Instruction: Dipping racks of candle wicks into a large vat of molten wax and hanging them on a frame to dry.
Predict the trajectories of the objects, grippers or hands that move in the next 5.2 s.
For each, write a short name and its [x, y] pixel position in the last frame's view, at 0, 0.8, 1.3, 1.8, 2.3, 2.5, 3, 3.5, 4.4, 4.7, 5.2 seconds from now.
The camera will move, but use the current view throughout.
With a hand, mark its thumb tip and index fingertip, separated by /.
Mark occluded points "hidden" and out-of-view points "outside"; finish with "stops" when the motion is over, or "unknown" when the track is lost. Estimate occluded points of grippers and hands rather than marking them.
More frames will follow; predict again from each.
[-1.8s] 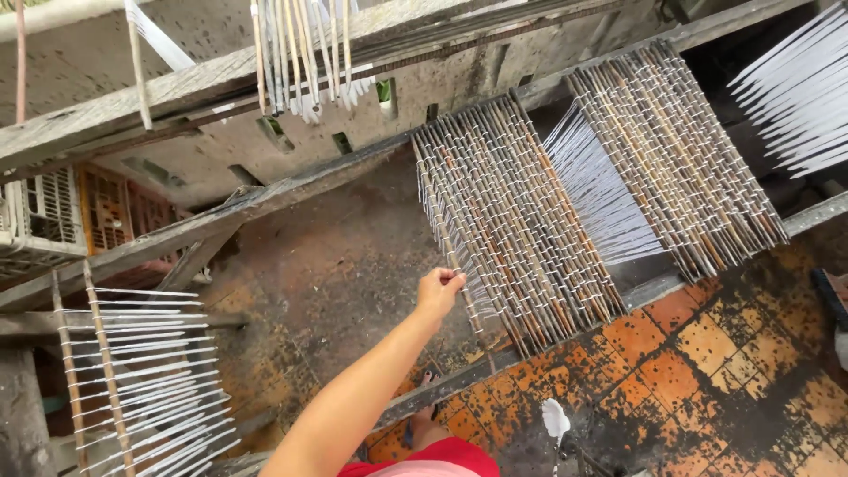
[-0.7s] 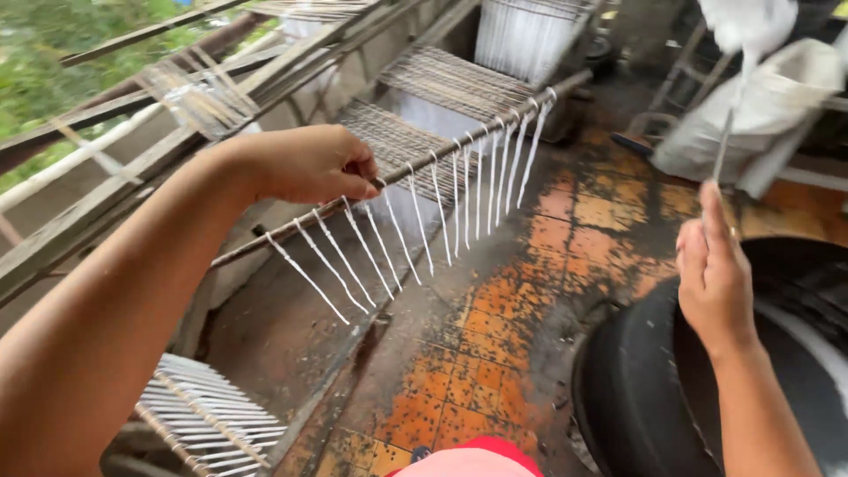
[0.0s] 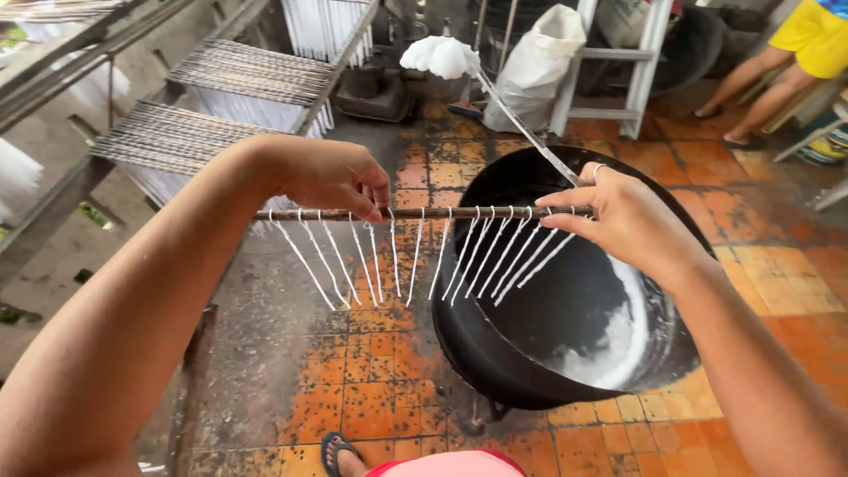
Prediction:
wooden rod with white wicks: [391, 215] [539, 192] [536, 180] [540, 177] [601, 179] [625, 176] [608, 104] [565, 83] [583, 83] [594, 90] [610, 99]
wax-coated metal ladle: [504, 106] [680, 117] [678, 104] [678, 102] [723, 95] [783, 87] [679, 219] [508, 250] [528, 244] [573, 270] [566, 243]
left hand: [377, 219]/[380, 216] [640, 224]/[627, 200] [599, 192]/[585, 175] [575, 185]/[567, 176] [611, 187]/[599, 181] [623, 184]/[607, 183] [609, 114]/[594, 114] [567, 90]/[557, 90] [584, 92]/[576, 86] [594, 98]/[588, 95] [607, 108]/[601, 103]
right hand: [550, 226]/[543, 208] [701, 235]/[695, 229] [692, 223]/[688, 214] [694, 216]/[690, 208] [754, 199]/[741, 192] [801, 179]/[783, 150] [699, 260]/[687, 243] [519, 263]/[504, 258] [541, 258]/[530, 249] [597, 295]/[581, 288] [588, 267]/[577, 261]

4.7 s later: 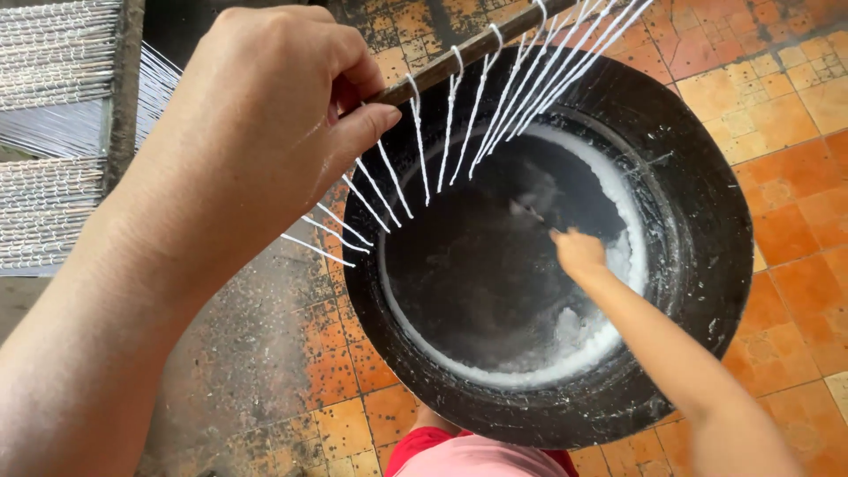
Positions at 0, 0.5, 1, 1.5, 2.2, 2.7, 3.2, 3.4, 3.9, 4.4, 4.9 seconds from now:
wooden rod with white wicks: [384, 99] [435, 104] [471, 156] [475, 196] [483, 255] [483, 253] [485, 251] [490, 257] [493, 226] [469, 187] [478, 237]
wax-coated metal ladle: [537, 216] [514, 201] [552, 306] [580, 311] [585, 307] [585, 307] [584, 305] [583, 307] [593, 317] [594, 312] [583, 298]
left hand: [391, 119]/[370, 123] [436, 125]/[413, 125] [466, 170]/[456, 164] [465, 208]/[457, 207] [478, 262]/[473, 259] [474, 259]/[471, 260] [479, 261]/[475, 260] [484, 263]/[478, 263] [486, 235]/[482, 234] [458, 198]/[452, 199] [473, 244]/[469, 239]
right hand: [570, 248]/[551, 237] [546, 234]/[532, 222] [591, 337]/[575, 326] [616, 363]/[609, 345] [615, 358]/[610, 338] [616, 357]/[611, 338] [615, 356]/[610, 336] [617, 358]/[609, 339] [623, 364]/[615, 344] [624, 363]/[616, 342] [617, 351]/[610, 332]

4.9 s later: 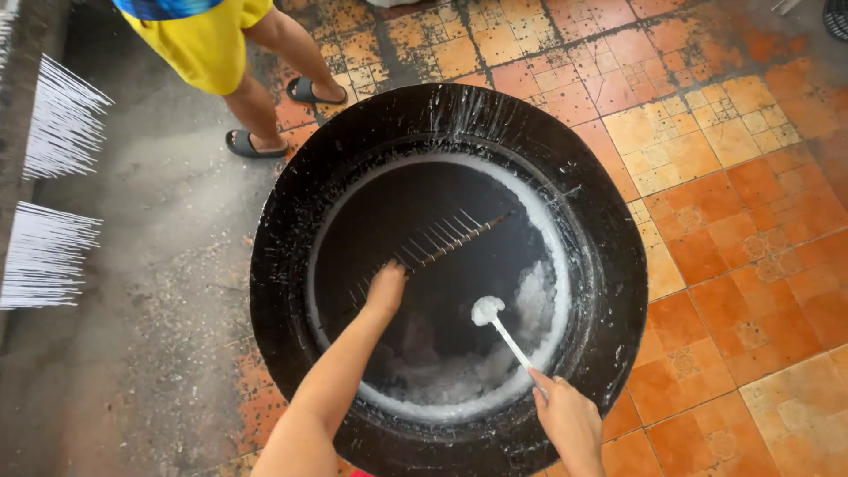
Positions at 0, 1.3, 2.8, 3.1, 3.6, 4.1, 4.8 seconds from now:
wooden rod with white wicks: [411, 272] [414, 275] [396, 331] [404, 331] [403, 316] [404, 308] [416, 311]
wax-coated metal ladle: [506, 337] [509, 340] [563, 181] [537, 177] [531, 181] [545, 172] [537, 176]
left hand: [406, 279]/[402, 273] [407, 284]/[404, 281] [373, 351]/[368, 347] [409, 358]/[397, 323] [463, 331]/[455, 310] [401, 330]/[394, 312] [420, 334]/[414, 307]
right hand: [537, 391]/[531, 370] [538, 394]/[534, 373] [558, 319]/[558, 297] [550, 313]/[550, 298] [542, 313]/[543, 298] [554, 306]/[555, 289] [553, 307]/[552, 293]

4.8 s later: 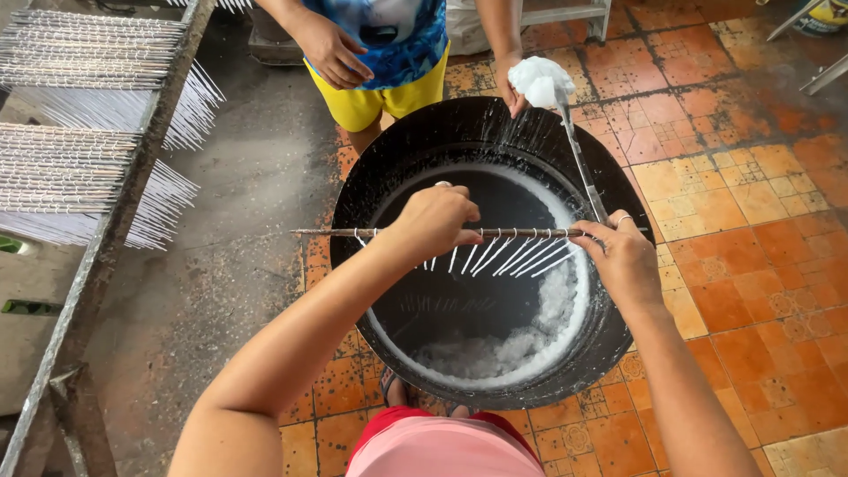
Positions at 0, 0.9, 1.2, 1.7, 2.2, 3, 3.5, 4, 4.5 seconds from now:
wooden rod with white wicks: [470, 232] [472, 235] [476, 250] [483, 272] [490, 281] [492, 290] [496, 285] [498, 286] [501, 291]
wax-coated metal ladle: [572, 139] [635, 157] [569, 167] [573, 200] [591, 223] [585, 221] [587, 220] [589, 221] [590, 226]
left hand: [474, 240]/[471, 222] [459, 243]/[455, 240] [465, 255]/[457, 254] [469, 258]/[469, 235] [414, 268]/[416, 253] [359, 127]/[351, 104] [363, 108]/[345, 79] [364, 101]/[357, 74] [368, 96]/[358, 68]
right hand: [576, 243]/[576, 233] [583, 267]/[596, 237] [559, 270]/[563, 244] [570, 298]/[570, 278] [577, 313]/[577, 299] [570, 312]/[571, 298] [571, 309]/[573, 295] [575, 313]/[575, 298] [576, 316]/[577, 302]

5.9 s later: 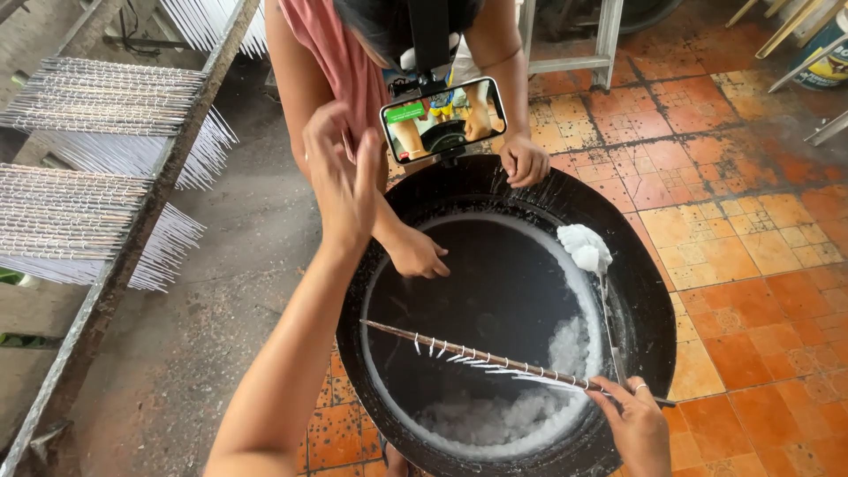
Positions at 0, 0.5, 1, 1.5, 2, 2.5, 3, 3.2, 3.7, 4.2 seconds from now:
wooden rod with white wicks: [510, 363] [503, 344] [470, 277] [461, 182] [459, 178] [470, 174] [491, 206] [484, 219] [471, 239] [479, 298]
wax-coated metal ladle: [604, 302] [590, 260] [805, 421] [494, 264] [553, 335] [466, 273] [510, 367] [511, 325] [525, 352] [537, 377]
left hand: [374, 139]/[357, 116] [469, 353]/[468, 340] [448, 290]/[444, 283] [442, 197]/[438, 191] [443, 188]/[437, 183] [457, 178]/[450, 176] [472, 213]/[465, 211] [468, 227]/[463, 220] [455, 245]/[451, 243] [462, 303]/[457, 303]
right hand: [595, 396]/[594, 380] [597, 361]/[595, 344] [770, 404]/[830, 367] [522, 302]/[509, 283] [585, 362]/[567, 350] [469, 284]/[466, 273] [542, 403]/[529, 387] [533, 366]/[527, 349] [550, 391]/[541, 376] [562, 430]/[560, 409]

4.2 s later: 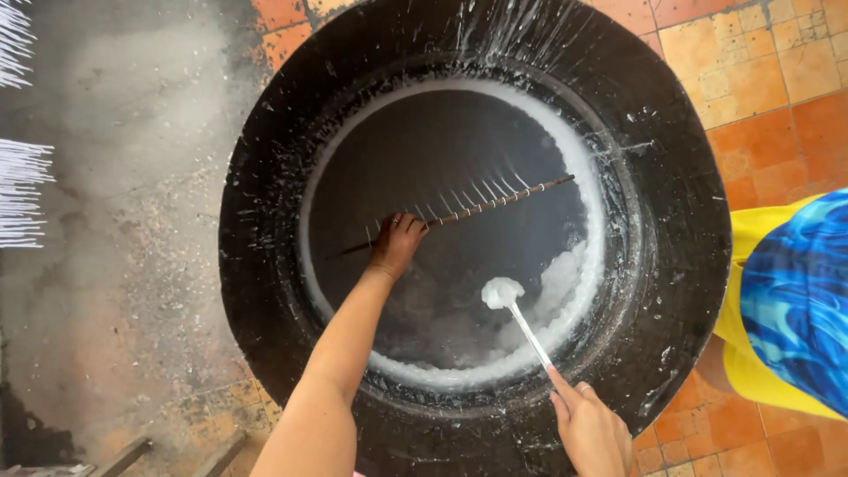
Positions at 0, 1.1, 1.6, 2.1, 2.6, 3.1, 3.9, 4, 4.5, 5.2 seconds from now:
wooden rod with white wicks: [448, 219] [445, 226] [449, 230] [452, 234] [467, 246] [515, 335] [337, 171] [323, 161] [244, 102] [294, 101]
wax-coated metal ladle: [525, 327] [529, 325] [528, 327] [527, 328] [526, 338] [540, 351] [487, 220] [459, 206] [489, 248] [539, 256]
left hand: [427, 229]/[419, 230] [423, 237]/[418, 235] [428, 240]/[423, 239] [431, 244]/[427, 242] [443, 257]/[439, 254] [465, 361]/[447, 341] [308, 206]/[279, 202] [296, 196]/[268, 192] [213, 140]/[188, 137] [247, 135]/[221, 130]
right hand: [555, 398]/[553, 366] [556, 393]/[554, 365] [556, 393]/[555, 364] [554, 392]/[553, 363] [556, 395]/[552, 370] [565, 408]/[559, 380] [507, 277]/[501, 252] [484, 257]/[477, 237] [530, 298]/[512, 277] [566, 303]/[556, 285]

